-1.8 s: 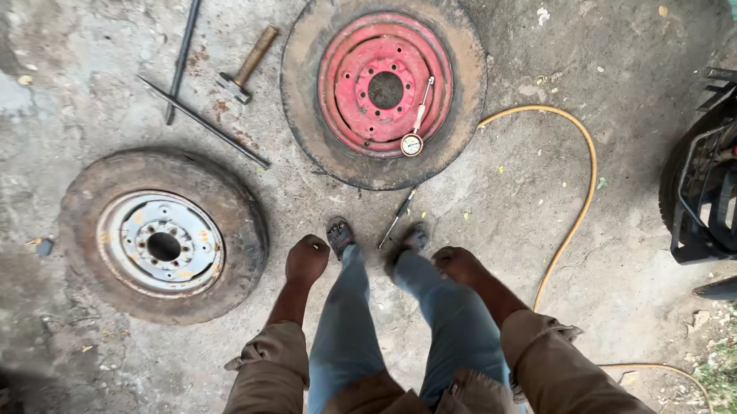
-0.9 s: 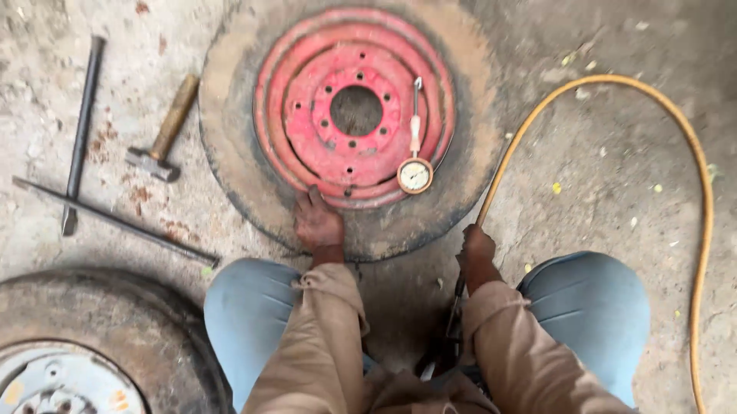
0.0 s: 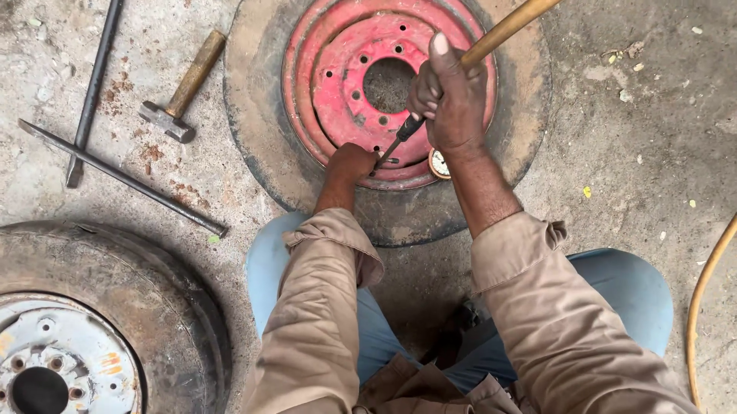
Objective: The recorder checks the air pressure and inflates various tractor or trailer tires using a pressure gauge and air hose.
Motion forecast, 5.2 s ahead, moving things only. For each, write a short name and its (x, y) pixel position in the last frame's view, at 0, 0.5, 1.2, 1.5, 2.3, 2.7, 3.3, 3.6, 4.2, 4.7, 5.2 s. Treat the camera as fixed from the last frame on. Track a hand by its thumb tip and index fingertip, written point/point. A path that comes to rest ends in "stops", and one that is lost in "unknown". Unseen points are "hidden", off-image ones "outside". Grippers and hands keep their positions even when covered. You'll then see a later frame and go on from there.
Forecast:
yellow air hose with metal inflator nozzle: (495, 37) (501, 53) (523, 68) (521, 97) (541, 120) (545, 133) (541, 140) (534, 147) (538, 150) (538, 131) (535, 142)
left hand: (381, 153)/(367, 168) (385, 157)/(372, 168) (386, 159)/(372, 159) (387, 161)/(373, 160) (387, 161)/(377, 159) stops
right hand: (446, 38)/(450, 90) (418, 77)/(435, 108) (433, 88)/(453, 123) (422, 115)/(445, 143) (440, 132)/(457, 159) (445, 143)/(462, 167) (441, 151)/(453, 172) (437, 156)/(446, 177) (443, 154)/(451, 176) (455, 123)/(460, 159) (445, 139)/(456, 172)

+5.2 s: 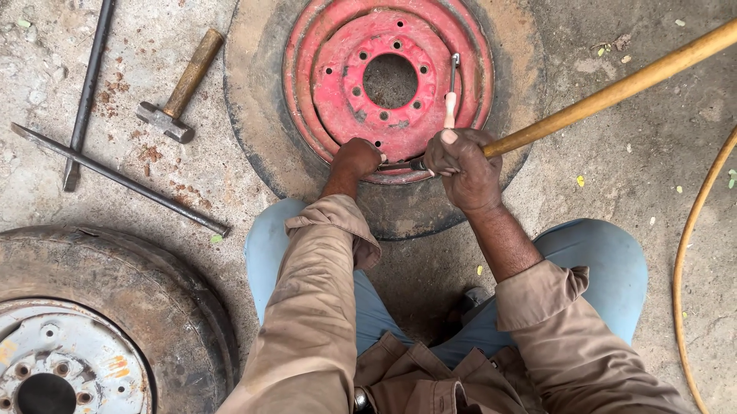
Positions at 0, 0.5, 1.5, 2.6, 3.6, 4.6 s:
yellow air hose with metal inflator nozzle: (532, 133) (528, 144) (530, 140) (537, 95) (537, 86) (534, 81)
right hand: (450, 134)/(462, 167) (444, 148)/(455, 175) (446, 153)/(459, 179) (458, 113)/(474, 146) (468, 94)/(470, 128) (469, 88)/(474, 121)

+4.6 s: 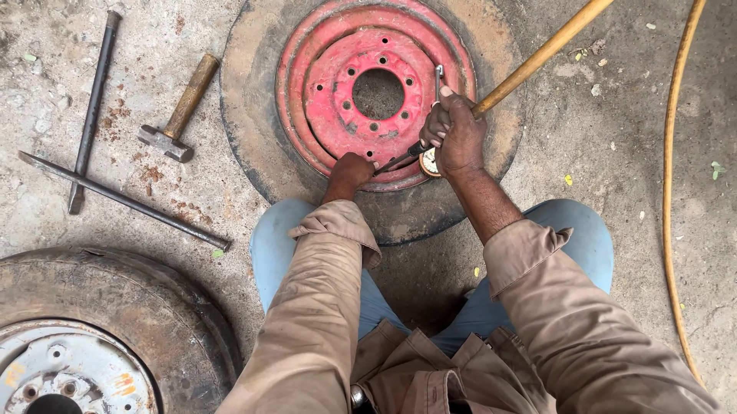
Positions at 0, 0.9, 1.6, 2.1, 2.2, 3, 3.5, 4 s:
yellow air hose with metal inflator nozzle: (509, 83) (503, 74) (483, 67) (475, 73) (480, 74) stops
right hand: (447, 89)/(455, 119) (444, 83)/(454, 115) (423, 91)/(434, 120) stops

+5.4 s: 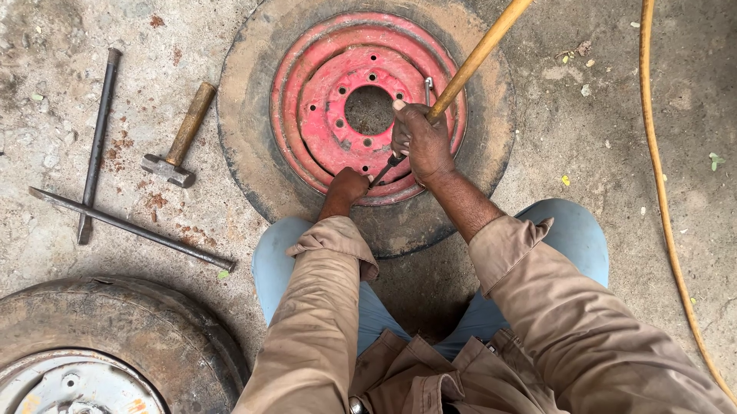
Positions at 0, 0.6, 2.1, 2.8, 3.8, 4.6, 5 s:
yellow air hose with metal inflator nozzle: (457, 83) (458, 82) (461, 80) (451, 77) (445, 76) (446, 72) (438, 69)
right hand: (398, 104)/(410, 130) (400, 103)/(412, 127) (399, 102)/(410, 128) (389, 105)/(402, 130) (386, 105)/(399, 130) (390, 97)/(400, 122) (386, 93)/(397, 119)

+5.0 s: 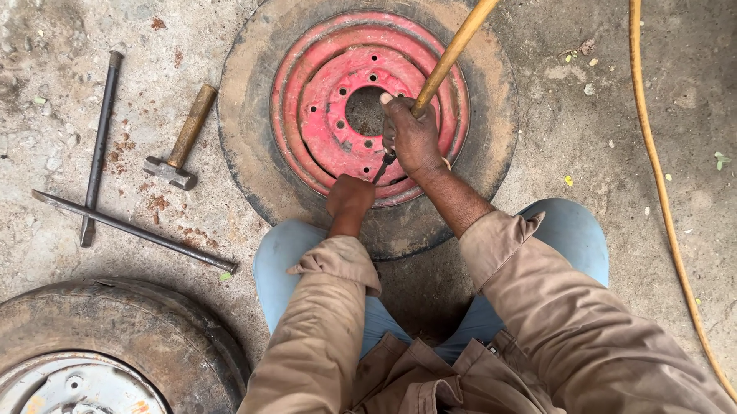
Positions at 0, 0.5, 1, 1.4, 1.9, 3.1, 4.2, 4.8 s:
yellow air hose with metal inflator nozzle: (439, 74) (438, 75) (443, 71) (439, 77) (449, 76) (474, 73) (449, 54) (452, 54)
left hand: (370, 184)/(357, 189) (417, 176)/(408, 174) (419, 177)/(405, 171) (387, 210)/(377, 202) (370, 177)/(359, 186) stops
right hand: (386, 97)/(397, 123) (382, 105)/(391, 127) (384, 108)/(394, 130) (387, 106)/(391, 127) (390, 107)/(402, 131) (409, 101)/(419, 124) (396, 82)/(408, 106) (400, 80)/(412, 103)

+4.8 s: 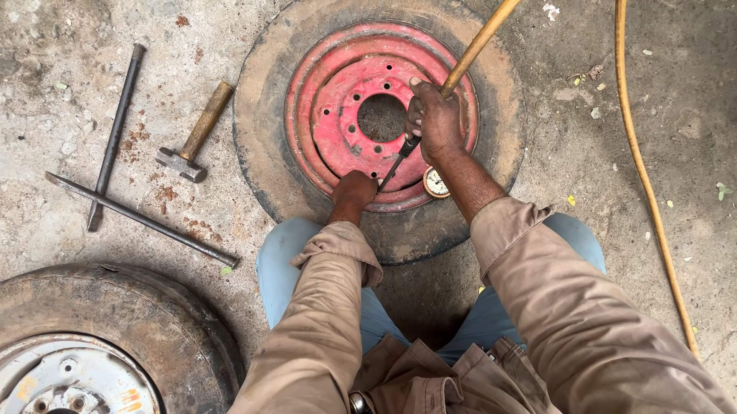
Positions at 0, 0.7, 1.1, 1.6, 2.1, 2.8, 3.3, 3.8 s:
yellow air hose with metal inflator nozzle: (465, 61) (468, 59) (460, 61) (453, 63) (445, 61) (468, 67) (474, 69) (464, 70)

